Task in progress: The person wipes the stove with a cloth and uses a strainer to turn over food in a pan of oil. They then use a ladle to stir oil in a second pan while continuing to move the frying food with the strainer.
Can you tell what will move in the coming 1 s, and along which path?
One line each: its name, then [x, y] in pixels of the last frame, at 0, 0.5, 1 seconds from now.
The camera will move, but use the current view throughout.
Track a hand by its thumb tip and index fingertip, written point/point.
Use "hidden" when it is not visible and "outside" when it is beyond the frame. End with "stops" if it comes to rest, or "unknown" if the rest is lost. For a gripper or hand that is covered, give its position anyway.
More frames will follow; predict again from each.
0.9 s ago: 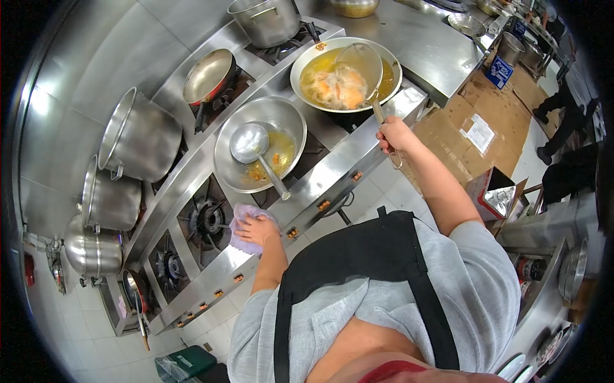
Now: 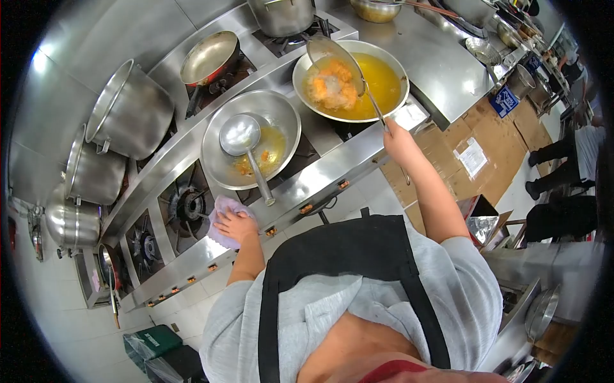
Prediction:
long-handled mesh strainer: [342, 73] [344, 64] [386, 63]
right hand: [388, 129]/[385, 117] [403, 128]/[400, 112] [413, 126]/[412, 115]

